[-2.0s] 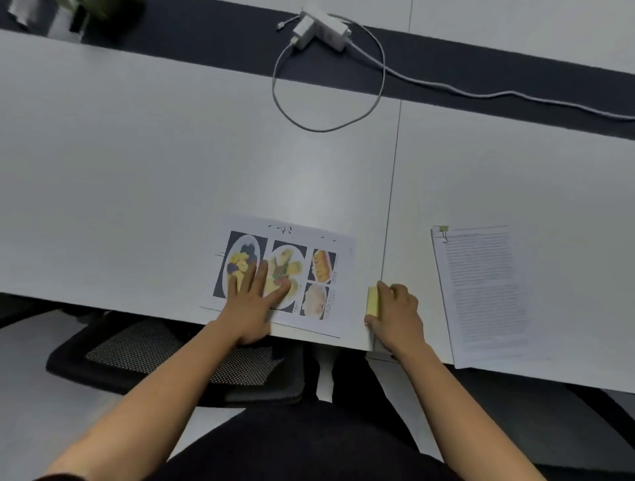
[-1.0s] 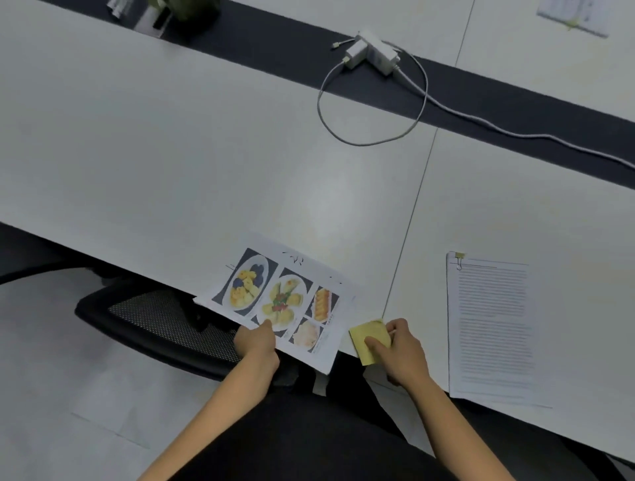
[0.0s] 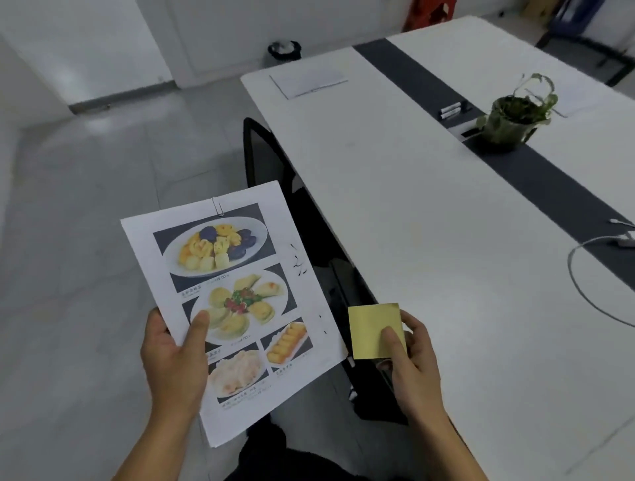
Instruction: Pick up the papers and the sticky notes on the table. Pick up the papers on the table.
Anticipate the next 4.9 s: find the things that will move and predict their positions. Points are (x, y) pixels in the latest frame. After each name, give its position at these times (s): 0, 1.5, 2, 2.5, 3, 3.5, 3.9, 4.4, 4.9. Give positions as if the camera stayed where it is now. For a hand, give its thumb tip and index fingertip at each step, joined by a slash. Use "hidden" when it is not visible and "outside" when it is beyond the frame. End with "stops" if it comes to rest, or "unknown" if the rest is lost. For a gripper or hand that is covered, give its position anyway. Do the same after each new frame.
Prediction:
papers with food photos: (238, 305) (230, 15) (284, 47) (305, 84) stops
yellow sticky note pad: (376, 330) (260, 46) (287, 67) (301, 93) (314, 103) stops
left hand: (202, 311)/(190, 297) (218, 6)/outside (283, 26)/(289, 25) (300, 65)/(305, 61) (282, 78)/(292, 76) (280, 49)/(289, 49) (250, 35)/(263, 33) (215, 73)/(225, 73) (191, 148)/(206, 151)
right hand: (388, 330)/(392, 313) (264, 42)/(270, 36) (289, 65)/(296, 65) (301, 92)/(309, 96) (306, 101)/(320, 108) (298, 83)/(313, 89) (231, 61)/(241, 63) (136, 102)/(126, 107) (105, 199)/(88, 209)

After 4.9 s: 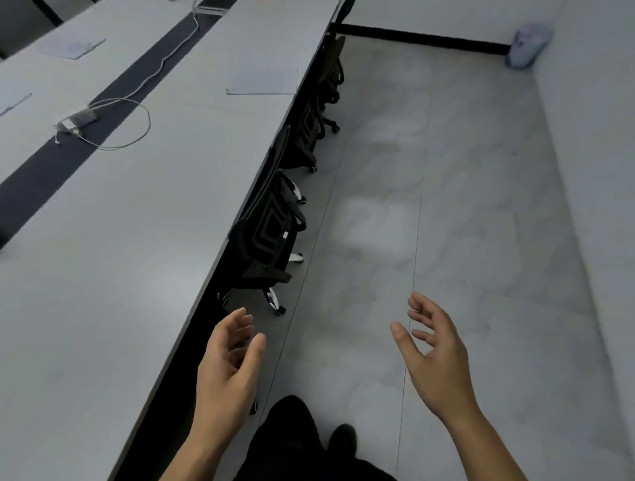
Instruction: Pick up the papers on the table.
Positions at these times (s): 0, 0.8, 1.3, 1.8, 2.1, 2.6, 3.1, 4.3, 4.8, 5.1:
text papers with yellow binder clip: (262, 80) (262, 80) (262, 80) (262, 80) (258, 84) (261, 79) (282, 42) (316, 255) outside outside
left hand: (261, 339)/(250, 310) (309, 73)/(304, 62) (276, 41)/(265, 38) (266, 86)/(258, 102) (273, 99)/(258, 107) (260, 79)/(255, 103) (302, 43)/(292, 48) (426, 267)/(428, 287) outside outside
right hand: (395, 327)/(411, 296) (376, 75)/(381, 62) (309, 25)/(305, 20) (273, 71)/(272, 62) (270, 80)/(276, 71) (273, 69)/(269, 75) (290, 27)/(283, 30) (315, 210)/(314, 218) outside outside

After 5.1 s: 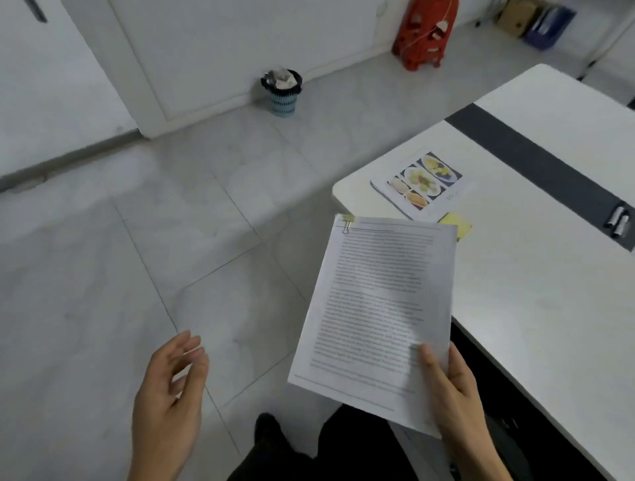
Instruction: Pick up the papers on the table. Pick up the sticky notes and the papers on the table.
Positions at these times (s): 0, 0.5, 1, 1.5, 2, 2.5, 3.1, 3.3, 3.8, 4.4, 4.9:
text papers with yellow binder clip: (378, 315) (422, 188) (432, 158) (414, 190) (424, 188) stops
left hand: (205, 357)/(197, 337) (317, 143)/(318, 130) (377, 135)/(380, 128) (364, 171)/(365, 167) (372, 144)/(374, 140) (352, 64)/(358, 56) (371, 23)/(379, 17) (402, 12)/(408, 6) outside outside outside
right hand: (421, 345)/(414, 331) (441, 197)/(440, 192) (446, 163)/(446, 163) (422, 211)/(435, 213) (429, 184)/(432, 190) (402, 96)/(416, 94) (400, 58)/(416, 53) (435, 43)/(450, 43) (493, 3)/outside outside outside

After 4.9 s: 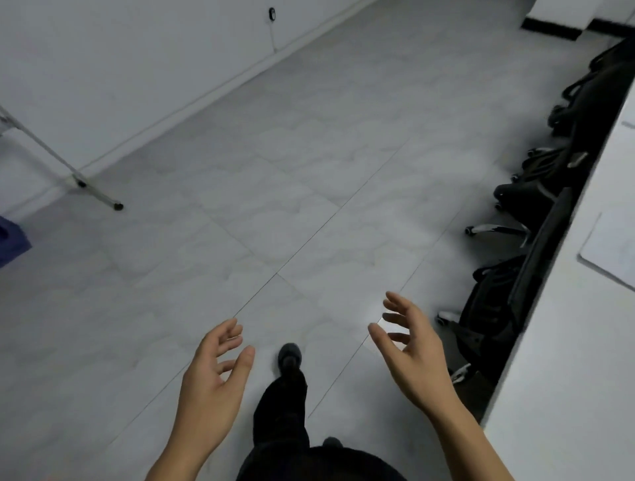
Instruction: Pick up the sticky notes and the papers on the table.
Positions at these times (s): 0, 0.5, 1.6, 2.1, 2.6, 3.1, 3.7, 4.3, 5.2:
text papers with teal binder clip: (611, 248) (611, 248) (611, 248) (611, 248) outside (604, 244) (606, 239) (628, 224) outside
left hand: (250, 350)/(239, 321) (374, 132)/(379, 121) outside outside outside outside outside outside outside
right hand: (373, 327)/(386, 294) (456, 197)/(483, 187) outside outside outside (620, 227)/(624, 261) (624, 225)/(603, 245) outside/(634, 220) outside

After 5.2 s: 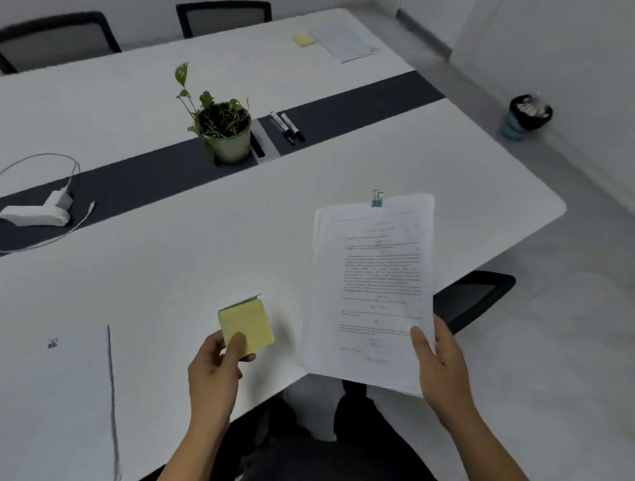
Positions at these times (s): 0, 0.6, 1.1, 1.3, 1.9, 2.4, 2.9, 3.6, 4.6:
yellow sticky note pad with gray edge: (246, 326) (491, 297) outside outside outside (630, 43) outside outside (372, 11)
text papers with teal binder clip: (371, 291) (615, 357) outside outside outside outside outside outside (343, 22)
left hand: (239, 338)/(243, 333) (455, 297)/(461, 294) (630, 259)/(624, 254) (633, 230)/(628, 228) outside (620, 52)/(616, 51) outside outside (376, 9)/(372, 14)
right hand: (415, 325)/(412, 306) outside outside outside outside outside outside outside outside/(327, 1)

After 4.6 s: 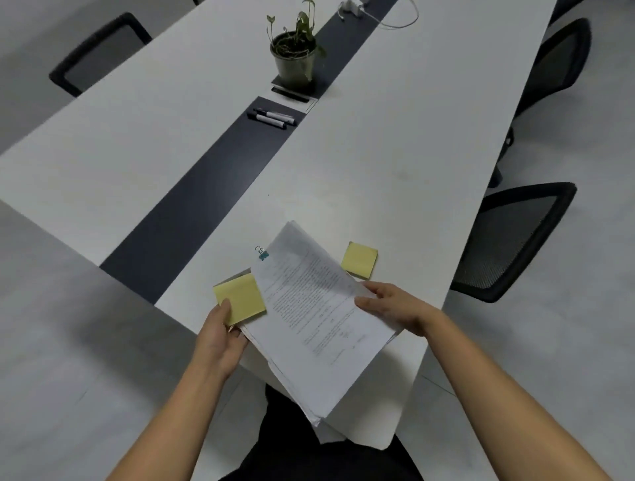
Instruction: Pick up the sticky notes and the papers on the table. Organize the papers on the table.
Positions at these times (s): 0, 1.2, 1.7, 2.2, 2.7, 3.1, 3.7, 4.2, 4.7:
yellow sticky note pad with gray edge: (240, 299) (343, 270) (354, 258) (356, 261) (356, 261) hidden hidden hidden hidden
text papers with teal binder clip: (316, 319) (304, 318) (305, 319) (305, 293) (305, 293) (305, 293) hidden hidden hidden
left hand: (232, 301)/(240, 298) (299, 305)/(291, 291) (279, 339)/(275, 313) (191, 379)/(181, 360) outside outside outside outside outside
right hand: (355, 300)/(349, 292) (356, 280)/(355, 276) (360, 273)/(369, 269) (312, 339)/(316, 311) (62, 388)/(58, 347) outside outside outside outside

